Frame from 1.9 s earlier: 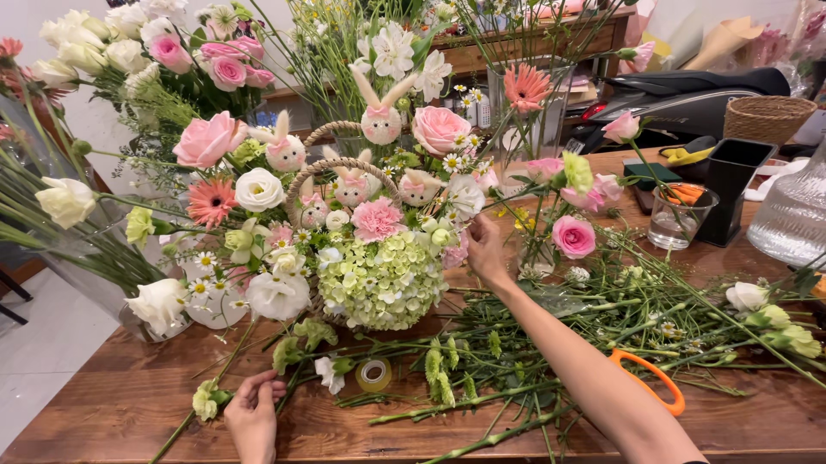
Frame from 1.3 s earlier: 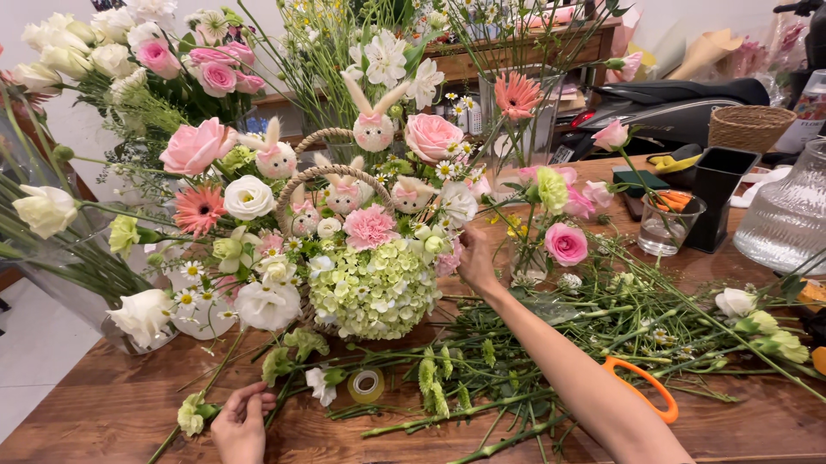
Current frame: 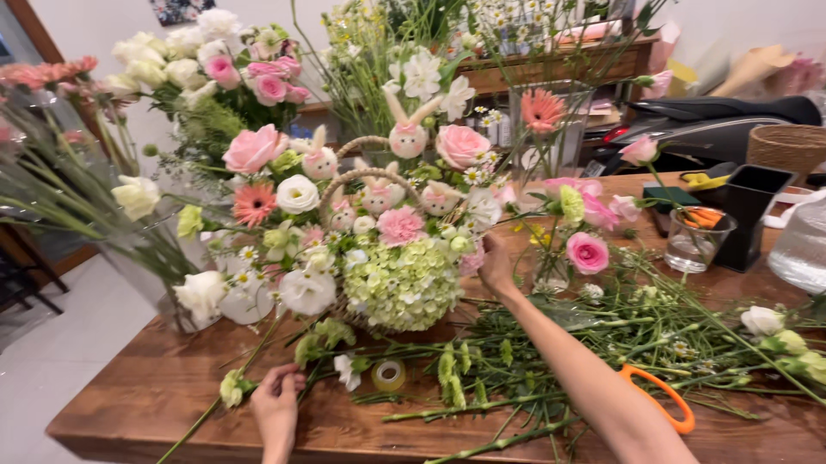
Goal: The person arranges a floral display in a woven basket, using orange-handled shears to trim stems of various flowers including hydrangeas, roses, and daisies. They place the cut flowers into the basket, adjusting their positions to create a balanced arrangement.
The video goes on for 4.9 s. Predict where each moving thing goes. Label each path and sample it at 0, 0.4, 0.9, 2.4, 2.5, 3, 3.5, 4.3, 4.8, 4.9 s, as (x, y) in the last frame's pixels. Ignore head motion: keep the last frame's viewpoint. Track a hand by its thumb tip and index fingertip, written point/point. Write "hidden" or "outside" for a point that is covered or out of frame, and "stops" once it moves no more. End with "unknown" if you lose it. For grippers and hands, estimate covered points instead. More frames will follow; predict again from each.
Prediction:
light green carnation: (572, 205) (556, 203) (535, 189) (547, 195) (547, 199) (557, 206) (555, 249) stops
left hand: (291, 374)/(301, 365) (290, 376)/(301, 366) (290, 378)/(302, 368) (290, 380)/(302, 372) (290, 380)/(302, 371) (289, 377)/(301, 367) (287, 377)/(296, 366) (334, 353)/(328, 332) (362, 336)/(328, 315) (361, 331)/(330, 309)
right hand: (455, 238)/(458, 233) (464, 244)/(455, 248) (469, 248)/(462, 250) (464, 248)/(456, 255) (462, 249)/(453, 253) (470, 243)/(466, 244) (538, 323)/(529, 313) (568, 361)/(561, 349) (551, 342)/(538, 330) (546, 317)/(536, 299)

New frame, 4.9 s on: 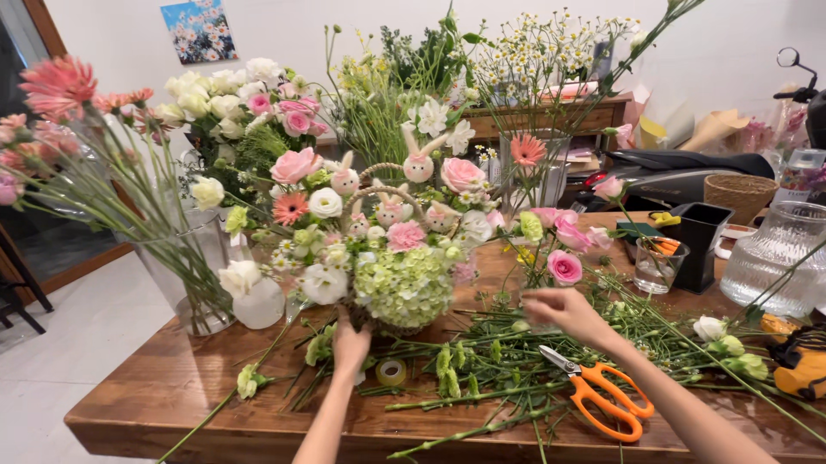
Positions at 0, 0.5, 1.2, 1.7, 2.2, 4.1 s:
light green carnation: (530, 227) (530, 227) (479, 264) (479, 247) (479, 244) (489, 278)
left hand: (371, 324)/(343, 307) (368, 308)/(356, 294) (361, 282)/(359, 267) (372, 282)/(366, 274) (354, 274)/(365, 279) (456, 339)/(462, 331)
right hand: (525, 312)/(518, 299) (557, 254)/(547, 244) (439, 286)/(445, 278) (442, 271)/(440, 254) (448, 268)/(439, 255) (460, 296)/(450, 270)

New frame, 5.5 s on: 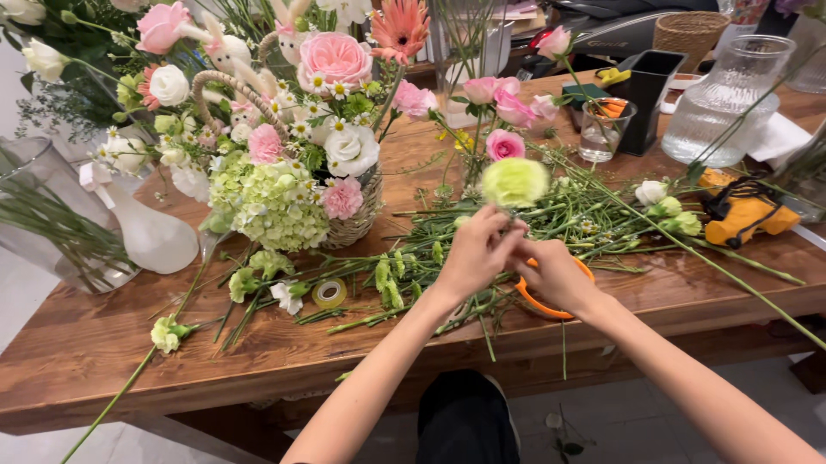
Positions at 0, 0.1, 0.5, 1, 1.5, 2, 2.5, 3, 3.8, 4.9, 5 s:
light green carnation: (514, 183) (503, 162) (510, 90) (494, 94) (494, 114) (442, 133) (518, 86) (467, 80) (424, 108) (409, 138) (418, 130)
orange-handled shears: (547, 284) (541, 278) (538, 267) (532, 255) (525, 252) (541, 273) stops
left hand: (524, 236)/(525, 234) (525, 218)/(524, 223) (525, 159)/(515, 175) (519, 150)/(513, 169) (504, 165)/(495, 182) (465, 183)/(462, 195) (393, 226)/(383, 190) (398, 226)/(389, 208) (389, 232)/(377, 200) (390, 229)/(383, 207) (391, 230)/(384, 208)
right hand: (507, 264)/(509, 258) (518, 277)/(520, 255) (540, 285)/(533, 244) (527, 272)/(524, 241) (526, 267)/(523, 223) (457, 221)/(450, 209) (441, 166)/(437, 156) (396, 146)/(394, 140) (372, 157)/(367, 152) (369, 164)/(362, 165) (370, 163)/(364, 165)

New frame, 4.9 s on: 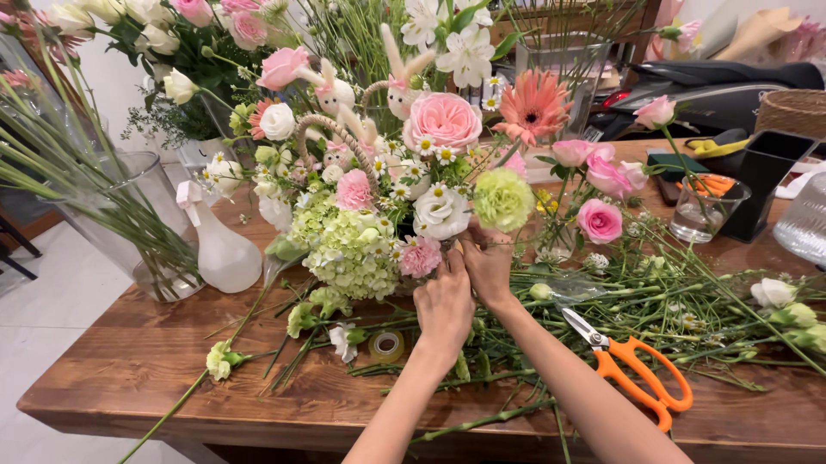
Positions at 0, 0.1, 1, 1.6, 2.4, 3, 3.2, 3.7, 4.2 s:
light green carnation: (502, 200) (514, 193) (507, 231) (487, 244) (496, 244) (562, 180) (559, 186) stops
left hand: (460, 289)/(456, 265) (461, 290)/(457, 265) (458, 289)/(457, 261) (360, 324)/(365, 322) (286, 288)/(309, 263) (321, 276)/(323, 265) stops
right hand: (454, 221)/(447, 222) (455, 221)/(449, 222) (447, 228)/(442, 232) (445, 246)/(442, 223) (456, 254)/(445, 238) (483, 219)/(475, 230) (484, 219)/(472, 226) (480, 214)/(470, 231) (492, 233)/(472, 239)

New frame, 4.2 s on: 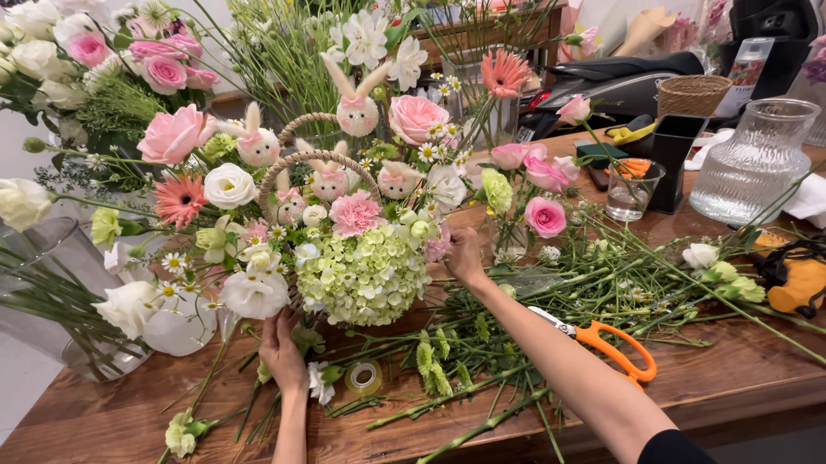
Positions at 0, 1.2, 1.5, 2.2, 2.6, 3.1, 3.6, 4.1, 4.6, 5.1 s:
orange-handled shears: (599, 343) (599, 343) (591, 359) (580, 354) (591, 338) (602, 351) (598, 350) (606, 354) (606, 341) (606, 324)
left hand: (281, 316)/(280, 300) (260, 322)/(261, 316) (253, 347)/(252, 338) (305, 396)/(298, 376) (404, 394)/(402, 384) (477, 349)/(475, 349) (523, 334)/(520, 334) (525, 336)/(525, 335) (552, 272)/(541, 270) (536, 275)/(528, 265)
right hand: (447, 241)/(429, 250) (472, 267)/(463, 252) (585, 358)/(578, 340) (584, 388)/(572, 329) (606, 364)/(588, 322) (597, 377)/(583, 325) (600, 377)/(589, 331) (607, 377)/(600, 331) (600, 360)/(600, 313) (608, 344)/(611, 302)

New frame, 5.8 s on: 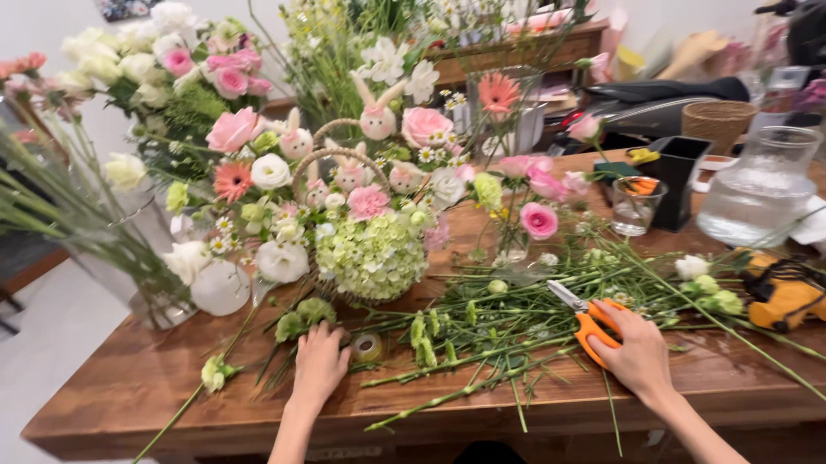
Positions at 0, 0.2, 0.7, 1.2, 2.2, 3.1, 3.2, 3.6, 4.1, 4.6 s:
orange-handled shears: (591, 322) (597, 320) (510, 343) (516, 329) (537, 302) (548, 302) (537, 312) stops
white carnation: (328, 338) (328, 338) (328, 338) (328, 338) hidden (391, 263) (432, 225) (542, 157) (586, 186) (568, 220)
left hand: (355, 346)/(351, 333) (371, 336)/(365, 329) (303, 351)/(313, 327) (388, 331)/(378, 343) (331, 346)/(327, 348) (457, 292)/(465, 288) (495, 269)/(498, 264) (576, 151)/(581, 146) (614, 189)/(620, 142) (575, 212)/(578, 192)
right hand: (586, 336)/(591, 295) (587, 331)/(590, 290) (513, 365)/(494, 324) (498, 325)/(501, 330) (527, 306)/(538, 289) (520, 318)/(502, 299) (531, 303)/(514, 294) (544, 272)/(525, 270) (558, 208)/(545, 197) (553, 239)/(536, 252)

